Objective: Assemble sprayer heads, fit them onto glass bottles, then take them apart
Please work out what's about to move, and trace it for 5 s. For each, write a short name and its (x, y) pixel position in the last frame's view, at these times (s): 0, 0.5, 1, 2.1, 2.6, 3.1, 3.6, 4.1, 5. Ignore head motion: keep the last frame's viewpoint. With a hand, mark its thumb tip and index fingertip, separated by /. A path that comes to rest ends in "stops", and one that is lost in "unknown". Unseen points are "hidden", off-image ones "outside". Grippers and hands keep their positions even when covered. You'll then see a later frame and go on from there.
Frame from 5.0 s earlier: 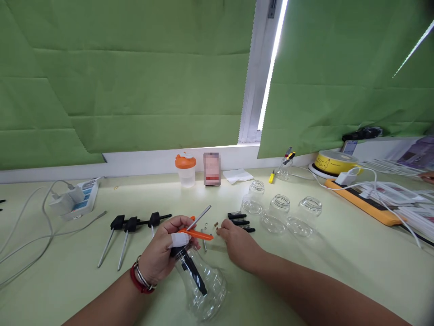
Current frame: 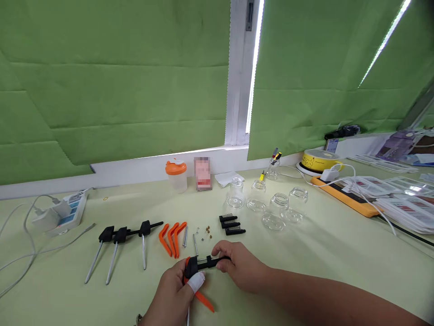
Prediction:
black sprayer head with metal spout: (192, 267) (192, 261) (192, 260) (192, 259) (191, 259) (191, 259) (191, 259) (191, 259) (204, 273)
orange trigger lever: (202, 298) (203, 290) (203, 286) (202, 287) (202, 287) (201, 286) (201, 286) (201, 287) (204, 308)
black plastic pump tube: (218, 261) (212, 257) (212, 255) (212, 255) (213, 255) (212, 255) (213, 254) (213, 254) (240, 233)
thin metal push rod: (202, 260) (200, 255) (200, 254) (200, 254) (200, 253) (200, 253) (200, 252) (200, 252) (218, 269)
left hand: (206, 275)/(209, 267) (205, 265)/(208, 269) (206, 261)/(204, 272) (205, 265)/(207, 261) (204, 264)/(204, 270) (206, 264)/(206, 260) (205, 262)/(205, 265) (206, 262)/(206, 260) (213, 284)/(213, 273)
right hand: (221, 265)/(214, 260) (215, 262)/(209, 255) (216, 260)/(211, 254) (214, 261)/(211, 253) (215, 260)/(211, 251) (215, 260)/(210, 251) (216, 259)/(211, 250) (215, 260)/(210, 250) (238, 238)/(237, 235)

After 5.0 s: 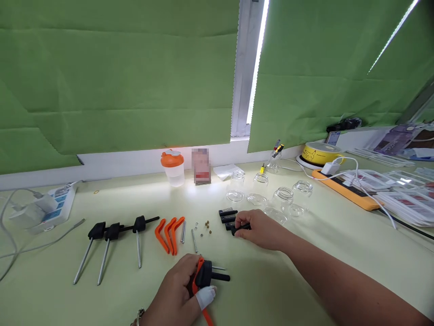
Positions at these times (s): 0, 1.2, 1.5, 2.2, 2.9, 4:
black sprayer head with metal spout: (204, 273) (205, 277) (204, 278) (210, 284) (216, 291) (216, 291)
orange trigger lever: (204, 311) (207, 325) (204, 325) outside outside (199, 322)
small metal coil spring: (229, 226) (228, 237) (227, 238) (231, 241) (231, 244) (227, 241)
thin metal push rod: (219, 268) (220, 271) (221, 277) hidden hidden hidden
left hand: (214, 285)/(213, 272) (210, 293)/(207, 252) (209, 283)/(213, 258) (242, 293)/(237, 266) (240, 282)/(234, 259) (238, 277)/(231, 261)
right hand: (239, 233)/(238, 231) (238, 232)/(242, 234) (238, 236)/(240, 236) (239, 237)/(236, 239) (239, 232)/(240, 233) (236, 238)/(234, 246)

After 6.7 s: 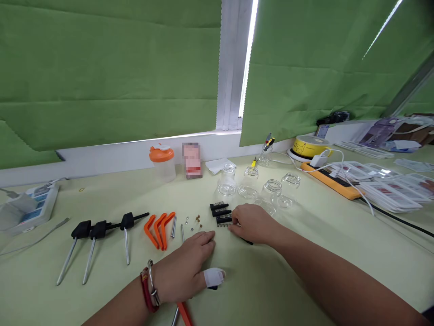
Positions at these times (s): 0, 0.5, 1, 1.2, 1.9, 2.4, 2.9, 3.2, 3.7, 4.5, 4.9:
black sprayer head with metal spout: (211, 286) (209, 287) (208, 290) (196, 282) (198, 252) (207, 265) (218, 313) (214, 310) (207, 287) (197, 259) (212, 233)
orange trigger lever: (184, 313) (182, 315) (180, 315) (181, 319) (192, 292) (191, 307) (224, 295) hidden hidden hidden (197, 232)
black plastic pump tube: (247, 241) (220, 233) (224, 224) (221, 223) (228, 224) stops
thin metal push rod: hidden hidden hidden hidden (207, 251) (208, 245) (218, 280) (212, 277) (195, 240) (182, 234) (182, 234)
left hand: (223, 278)/(220, 246) (221, 280)/(220, 249) (221, 283)/(219, 253) (213, 285)/(205, 264) (199, 261)/(195, 259) (211, 279)/(210, 278) (199, 315)/(205, 310) (198, 308)/(203, 308) (205, 320)/outside (189, 258)/(194, 249) (183, 243)/(186, 244)
right hand: (233, 227)/(238, 228) (222, 237)/(223, 237) (217, 231)/(215, 206) (215, 228)/(213, 203) (208, 258)/(221, 271) (209, 251)/(217, 253) (211, 273)/(219, 277) (213, 288)/(213, 283) (199, 232)/(200, 235) (193, 234)/(182, 239) (214, 222)/(208, 218)

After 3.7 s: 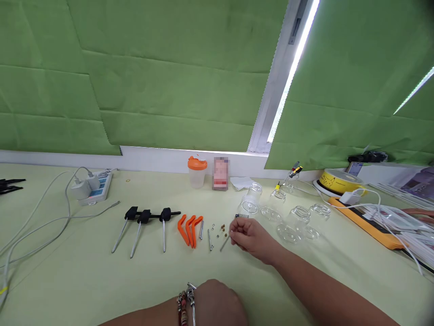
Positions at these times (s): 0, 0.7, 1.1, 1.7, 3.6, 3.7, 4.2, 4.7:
black sprayer head with metal spout: (240, 284) (233, 256) (248, 237) (248, 236) hidden (124, 219) (118, 228) (117, 231)
orange trigger lever: hidden hidden (226, 236) (178, 236) (174, 226) stops
thin metal push rod: (224, 243) (208, 236) stops
left hand: (231, 318)/outside (221, 256)/(225, 250) (217, 241)/(218, 243) (182, 221)/(181, 224) unknown
right hand: (231, 236)/(231, 239) (231, 234)/(216, 237) (250, 228)/(241, 225) (248, 230)/(242, 232) (228, 290)/(220, 278) (230, 292)/(222, 279) (266, 273)/(262, 248) (263, 260)/(268, 240)

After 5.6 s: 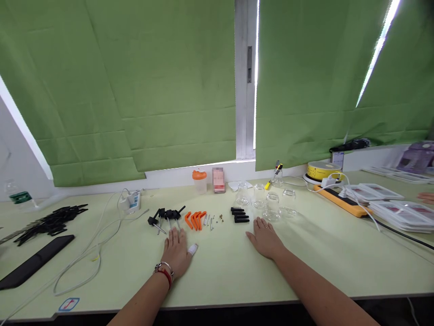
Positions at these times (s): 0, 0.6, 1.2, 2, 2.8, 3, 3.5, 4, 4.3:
black sprayer head with metal spout: (176, 215) (176, 215) (180, 219) (206, 246) (208, 235) (209, 235) (205, 230) stops
small brass nozzle tip: hidden (221, 216) (221, 216) (232, 228) (235, 227) (232, 231) (234, 224) stops
left hand: (193, 245)/(182, 231) (174, 219)/(181, 211) (175, 221)/(180, 219) (204, 248)/(206, 245) (211, 226)/(206, 235) (211, 223)/(207, 237) (214, 229)/(210, 234) stops

